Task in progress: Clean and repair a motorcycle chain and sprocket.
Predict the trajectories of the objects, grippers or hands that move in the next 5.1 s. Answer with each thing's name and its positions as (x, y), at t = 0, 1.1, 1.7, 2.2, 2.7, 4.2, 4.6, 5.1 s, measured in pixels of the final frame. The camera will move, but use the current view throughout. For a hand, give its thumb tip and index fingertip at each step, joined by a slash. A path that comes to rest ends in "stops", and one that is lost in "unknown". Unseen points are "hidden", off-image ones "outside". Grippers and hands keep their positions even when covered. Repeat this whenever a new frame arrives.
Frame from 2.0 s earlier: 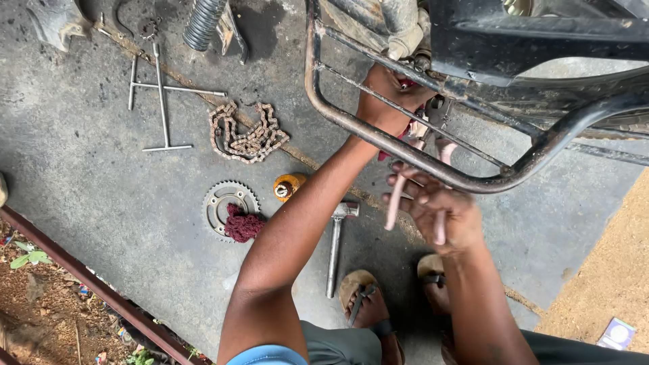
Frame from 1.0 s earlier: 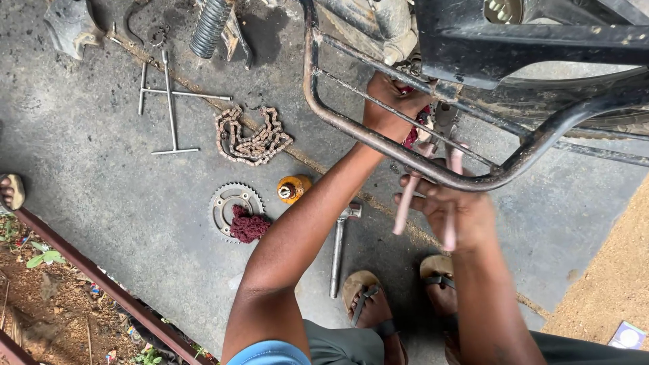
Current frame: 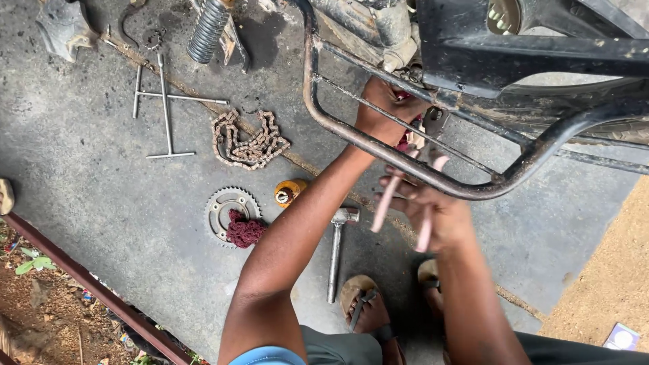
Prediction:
pink-handled pliers: (416, 170) (407, 208) stops
maroon, grey and white rag bundle: (409, 122) (410, 115) (412, 112) (410, 113) (411, 113) (414, 108) (414, 109) (416, 117)
left hand: (430, 100)/(426, 95) (429, 96)/(421, 87) (435, 88)/(416, 77) (433, 92)/(416, 67) (433, 91)/(416, 57) (440, 91)/(416, 71) (435, 92)/(414, 71) (438, 92)/(420, 67)
right hand: (408, 194)/(417, 150) (459, 106)/(448, 102) (433, 107)/(437, 94) (439, 104)/(440, 101) (435, 115)/(455, 112) (435, 111)/(459, 105) (428, 109)/(427, 97) (448, 110)/(461, 111)

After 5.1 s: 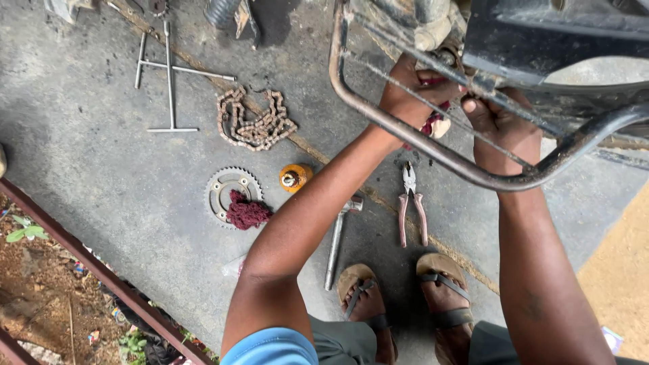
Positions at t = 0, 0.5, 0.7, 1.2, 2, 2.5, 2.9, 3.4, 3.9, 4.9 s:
pink-handled pliers: (412, 201) (412, 201) (412, 201) (412, 201) (412, 201) (412, 201) (412, 201) (412, 201) (412, 201) (440, 178)
maroon, grey and white rag bundle: (434, 109) (439, 118) (447, 128) (445, 131) (398, 137) (415, 97) (395, 101) (397, 89) (425, 159) (276, 48)
left hand: (460, 84)/(443, 57) (461, 79)/(460, 74) (493, 79)/(476, 72) (495, 80)/(463, 90) (452, 90)/(423, 70) (451, 78)/(428, 66) (415, 63)/(408, 60) (418, 62)/(412, 59) (448, 123)/(443, 145) (258, 24)/(253, 29)
right hand: (469, 104)/(481, 106) (462, 94)/(467, 99) (480, 89)/(474, 102) (468, 104)/(467, 111) (483, 96)/(476, 103) (492, 106)/(484, 115) (496, 108)/(496, 108) (499, 106)/(508, 99) (428, 160)/(426, 152) (429, 200)/(431, 175)

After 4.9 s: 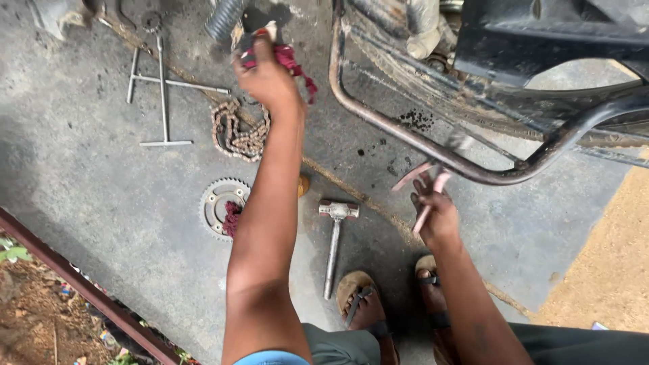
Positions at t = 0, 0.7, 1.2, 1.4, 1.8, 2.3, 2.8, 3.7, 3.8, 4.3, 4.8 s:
pink-handled pliers: (434, 176) (442, 170) (441, 146) (437, 142) (443, 138) (447, 151) (452, 168) (448, 142) (451, 150) (461, 166) (450, 152)
maroon, grey and white rag bundle: (276, 55) (304, 22) (315, 28) (311, 25) (314, 27) (316, 27) (319, 33) (321, 33) (324, 43) (321, 41) (330, 45)
left hand: (259, 32)/(253, 37) outside/(285, 3) (313, 8)/(300, 13) (315, 10)/(301, 10) (317, 9)/(305, 4) (319, 10)/(308, 10) (325, 16)/(313, 15) (326, 11)/(314, 8) (329, 21)/(310, 10) (324, 16)/(311, 17) (321, 17)/(311, 36)
right hand: (424, 198)/(425, 174) (431, 199)/(429, 173) (417, 159)/(429, 139) (416, 166)/(421, 144) (418, 153)/(428, 130) (428, 164)/(431, 157) (440, 178)/(433, 160) (435, 141)/(438, 140) (433, 152)/(436, 147) (468, 158)/(450, 157) (437, 170)/(439, 153)

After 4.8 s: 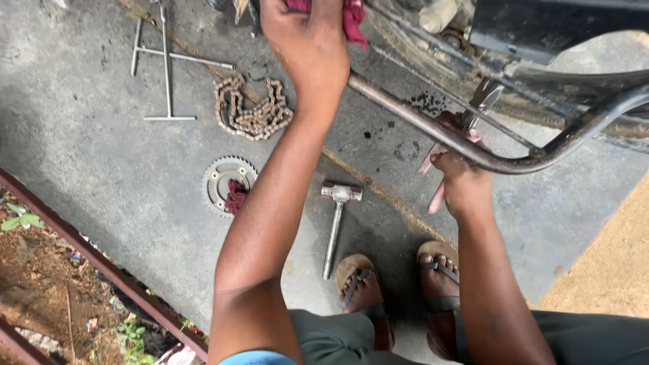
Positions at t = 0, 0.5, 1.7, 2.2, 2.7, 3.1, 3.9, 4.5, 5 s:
pink-handled pliers: (461, 137) (485, 105) (471, 141) (487, 106) (471, 142) (452, 142) (479, 140) (469, 133) (449, 149)
maroon, grey and white rag bundle: (335, 12) (361, 25) (376, 34) (367, 25) (363, 24) (363, 24) (360, 27) (326, 4) outside
left hand: outside/(314, 2) outside/(330, 23) (349, 13)/(355, 37) outside/(345, 22) outside/(338, 21) outside/(335, 20) outside/(333, 23) outside outside
right hand: (446, 155)/(449, 137) (486, 104)/(483, 94) (459, 160)/(452, 141) (460, 132)/(464, 117) (463, 159)/(454, 149) (448, 160)/(443, 139) (462, 157)/(463, 145) (452, 131)/(465, 113) (434, 145)/(434, 138)

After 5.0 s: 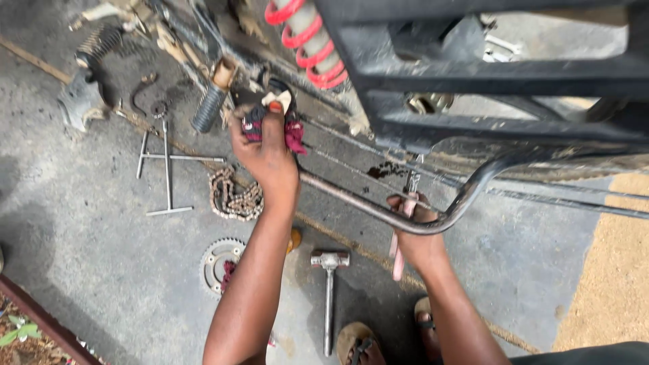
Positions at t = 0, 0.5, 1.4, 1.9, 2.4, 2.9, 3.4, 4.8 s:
pink-handled pliers: (407, 211) (406, 201) (405, 211) (417, 217) (398, 214) (399, 206) (414, 190) (392, 206)
maroon, grey and white rag bundle: (274, 122) (274, 129) (278, 130) (278, 123) (281, 121) (315, 133) (321, 136) (332, 134)
left hand: (272, 106)/(261, 104) (271, 113)/(259, 108) (271, 115)/(255, 108) (276, 108)/(269, 106) (281, 112)/(272, 103) (295, 117)/(294, 131) (299, 122)/(303, 138) (309, 127)/(315, 140)
right hand: (393, 209)/(393, 203) (396, 206)/(398, 186) (397, 204)/(396, 196) (390, 232)/(391, 212) (379, 245)/(389, 210) (386, 241)/(397, 206) (410, 211)/(417, 188) (408, 233)/(394, 207)

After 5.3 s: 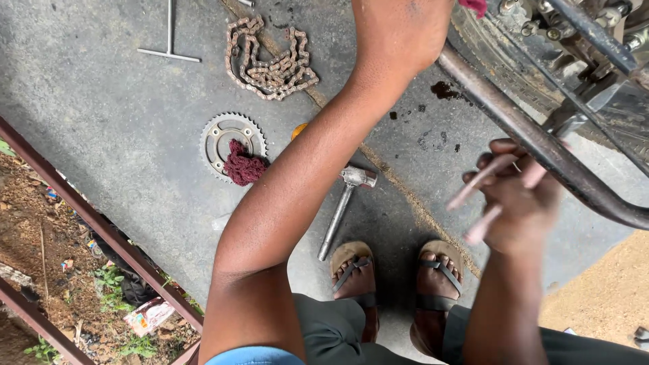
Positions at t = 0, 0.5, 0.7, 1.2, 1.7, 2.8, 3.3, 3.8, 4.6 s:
pink-handled pliers: (532, 157) (475, 163) (444, 170) (459, 180) stops
maroon, grey and white rag bundle: (473, 1) outside outside outside outside outside outside stops
right hand: (498, 180)/(508, 152) (449, 171)/(464, 157) (435, 182)/(444, 173) (617, 85)/(614, 78) (596, 87)/(580, 91) (600, 81)/(586, 90) (599, 86)/(619, 84) (586, 86)/(593, 86) (604, 77)/(590, 88)

